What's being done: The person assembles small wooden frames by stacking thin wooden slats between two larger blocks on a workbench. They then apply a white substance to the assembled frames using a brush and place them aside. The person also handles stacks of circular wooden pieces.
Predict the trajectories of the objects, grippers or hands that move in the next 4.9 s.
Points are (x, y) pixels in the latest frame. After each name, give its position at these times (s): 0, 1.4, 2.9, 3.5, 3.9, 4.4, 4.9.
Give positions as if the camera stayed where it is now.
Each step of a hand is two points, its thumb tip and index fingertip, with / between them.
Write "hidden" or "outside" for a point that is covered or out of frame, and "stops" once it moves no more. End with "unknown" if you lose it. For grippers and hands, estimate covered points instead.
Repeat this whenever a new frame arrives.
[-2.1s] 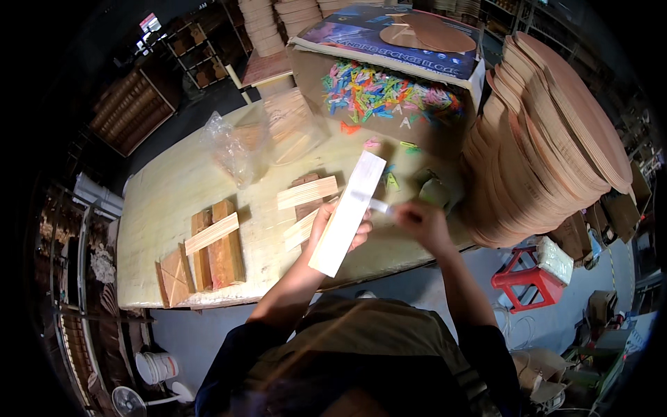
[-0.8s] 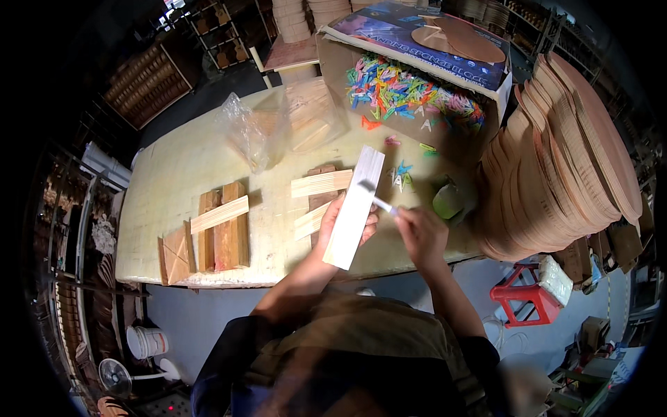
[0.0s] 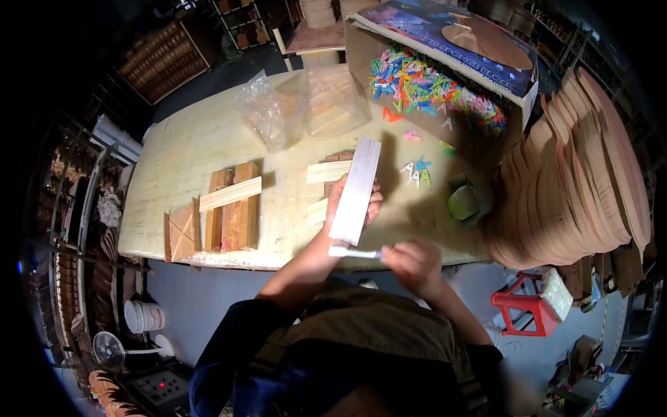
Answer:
white and purple toothbrush: (373, 254) (420, 195) (406, 180) (327, 206) (335, 187) (351, 196) (365, 203)
bundle of long thin wooden slats: (355, 191) (364, 200) (339, 213) (223, 193) (187, 227) (188, 216) (192, 218)
left hand: (347, 176)/(374, 180) (357, 185)/(384, 189) (327, 206)/(357, 209) (215, 191)/(233, 174) (179, 233)/(181, 221) (184, 223)/(185, 218) (188, 226)/(188, 227)
right hand: (388, 256)/(388, 251) (423, 218)/(425, 211) (415, 196)/(417, 188) (337, 220)/(337, 210) (336, 203)/(338, 198) (364, 207)/(360, 203) (372, 227)/(373, 222)

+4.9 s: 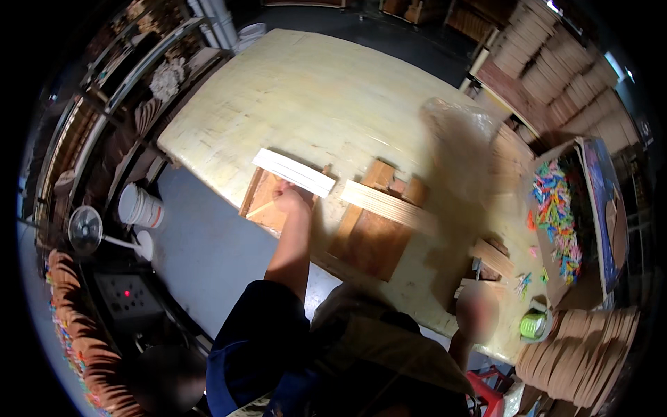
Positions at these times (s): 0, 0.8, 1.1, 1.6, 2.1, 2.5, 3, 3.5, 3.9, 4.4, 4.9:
white and purple toothbrush: (476, 281) (494, 332) (536, 344) (534, 343) (531, 342) (516, 352) (527, 346) (545, 321) (541, 319) (533, 321) (539, 321)
bundle of long thin wooden slats: (388, 206) (394, 208) (412, 201) (481, 284) (514, 319) (527, 330) (523, 328) (517, 326) (516, 323) stops
left hand: (286, 180)/(283, 179) (381, 215)/(393, 197) (385, 210)/(395, 192) (476, 276)/(476, 275) (518, 306)/(516, 318) (532, 315)/(531, 330) (524, 312)/(522, 328) (516, 309)/(517, 325) (512, 310)/(510, 324) (511, 303)/(512, 319) (511, 303)/(514, 319)
right hand: (470, 305)/(472, 301) (491, 349)/(488, 345) (532, 350)/(533, 350) (536, 336)/(534, 334) (533, 343)/(527, 345) (518, 360)/(524, 357) (524, 349)/(527, 346) (534, 332)/(540, 329) (536, 327)/(539, 323) (528, 330)/(531, 325) (533, 332)/(539, 328)

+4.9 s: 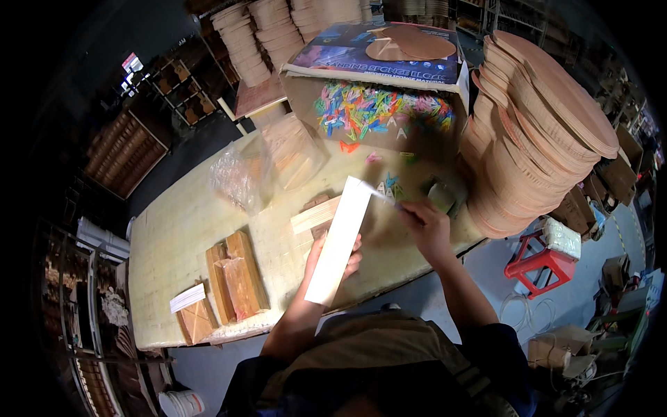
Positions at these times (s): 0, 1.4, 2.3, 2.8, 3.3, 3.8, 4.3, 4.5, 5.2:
white and purple toothbrush: (394, 202) (389, 192) (363, 216) (335, 286) (360, 229) (351, 253) (376, 201) (365, 234) (373, 200)
bundle of long thin wooden slats: (339, 240) (331, 238) (322, 234) (309, 234) (311, 234) (308, 231) (320, 235) (318, 237) (323, 244)
left hand: (326, 233)/(357, 236) (317, 231)/(350, 234) (311, 223)/(341, 223) (301, 221)/(331, 218) (303, 219)/(332, 217) (301, 216)/(329, 215) (313, 220)/(343, 224) (310, 225)/(341, 226) (316, 234)/(347, 237)
right hand: (405, 214)/(404, 206) (397, 209)/(397, 200) (371, 228)/(369, 220) (355, 276)/(347, 272) (370, 241)/(367, 233) (367, 260)/(359, 255) (385, 217)/(384, 208) (379, 230)/(376, 223) (385, 205)/(385, 196)

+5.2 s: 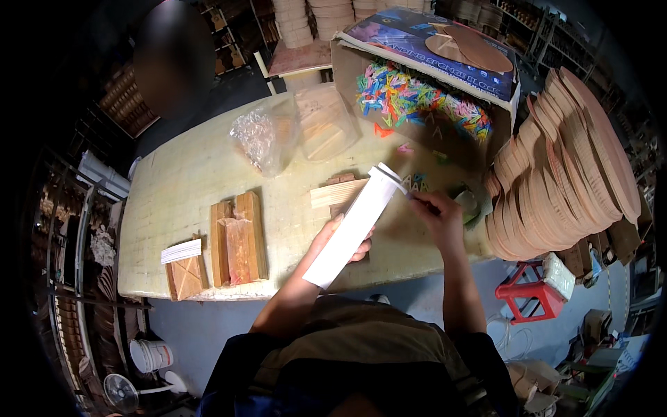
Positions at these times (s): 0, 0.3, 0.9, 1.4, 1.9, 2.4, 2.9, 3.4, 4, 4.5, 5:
white and purple toothbrush: (406, 193) (411, 187) (360, 263) (349, 251) (330, 256) (359, 220) (336, 221) (397, 225) (426, 227) (414, 204) (409, 223)
bundle of long thin wooden slats: (351, 226) (350, 223) (326, 207) (323, 211) (278, 223) (189, 280) (196, 274) (184, 273) stops
bundle of short thin wooden slats: (364, 220) (364, 220) (364, 220) (364, 220) (364, 220) (364, 220) (364, 220) (364, 220) (359, 233) (356, 233) (354, 236)
left hand: (342, 214)/(372, 224) (338, 210)/(368, 220) (315, 193)/(346, 196) (312, 195)/(341, 197) (264, 216)/(292, 208) (183, 287)/(184, 273) (192, 285)/(193, 282) (214, 250)/(205, 246) (353, 244)/(357, 219) (353, 247)/(355, 217) (288, 226)/(305, 216)
right hand: (417, 201)/(420, 192) (416, 202)/(421, 193) (378, 260)/(373, 253) (360, 261)/(353, 251) (344, 261)/(342, 250) (362, 235)/(360, 229) (342, 237)/(339, 232) (397, 242)/(397, 234) (427, 236)/(423, 235) (402, 211)/(403, 209) (399, 231)/(397, 210)

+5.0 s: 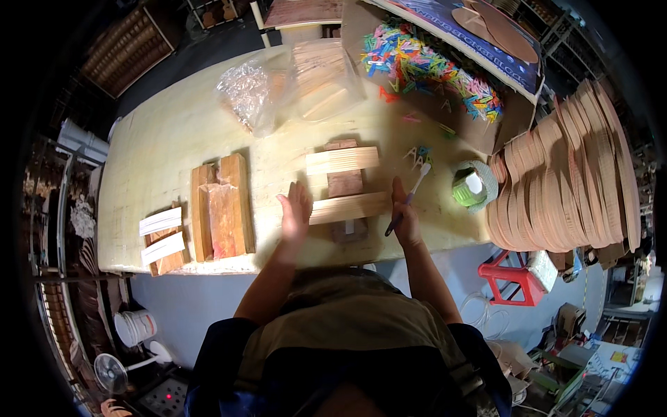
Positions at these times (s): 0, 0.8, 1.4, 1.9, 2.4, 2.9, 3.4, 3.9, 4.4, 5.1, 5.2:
white and purple toothbrush: (409, 198) (407, 213) (412, 212) (496, 213) (485, 205) (476, 198) (450, 224) (483, 197) (478, 202) (425, 224) (435, 208)
bundle of short thin wooden slats: (348, 207) (357, 206) (363, 205) (355, 205) (372, 205) (394, 202) (427, 198) (413, 201) (403, 199) stops
left hand: (277, 196)/(295, 183) (347, 221)/(350, 190) (344, 216)/(353, 194) (342, 211)/(344, 201) (364, 198)/(372, 201) (386, 191)/(401, 201) (421, 185)/(440, 197) (407, 188)/(425, 201) (398, 187)/(417, 197) (394, 182)/(419, 196) (390, 184)/(416, 198)
right hand: (398, 206)/(396, 182) (390, 221)/(398, 194) (403, 215)/(409, 193) (496, 224)/(495, 227) (482, 195)/(481, 196) (480, 198)/(481, 199) (458, 238)/(461, 228) (488, 204)/(486, 204) (477, 208)/(475, 208) (445, 229)/(448, 220) (447, 217)/(450, 208)

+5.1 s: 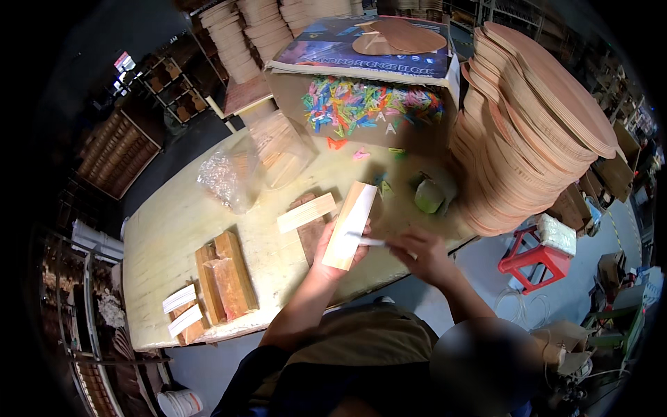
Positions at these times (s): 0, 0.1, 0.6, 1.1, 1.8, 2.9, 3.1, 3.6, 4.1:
white and purple toothbrush: (379, 243) (384, 225) (375, 198) (366, 219) (343, 259) (359, 206) (328, 280) (337, 234) (332, 256)
bundle of short thin wooden slats: (349, 226) (348, 229) (331, 238) (318, 237) (306, 230) (318, 239) (306, 232) (308, 235) (299, 237)
left hand: (339, 216)/(368, 220) (336, 219)/(366, 223) (315, 231)/(346, 231) (302, 231)/(333, 229) (293, 223)/(318, 221) (302, 234)/(329, 230) (295, 227)/(319, 226) (293, 230)/(318, 224) (285, 230)/(309, 226)
right hand: (401, 241)/(398, 231) (399, 229)/(398, 220) (384, 214)/(382, 205) (378, 224)/(375, 214) (361, 262)/(352, 254) (368, 218)/(366, 209) (349, 273)/(341, 269) (349, 243)/(342, 235) (345, 263)/(337, 255)

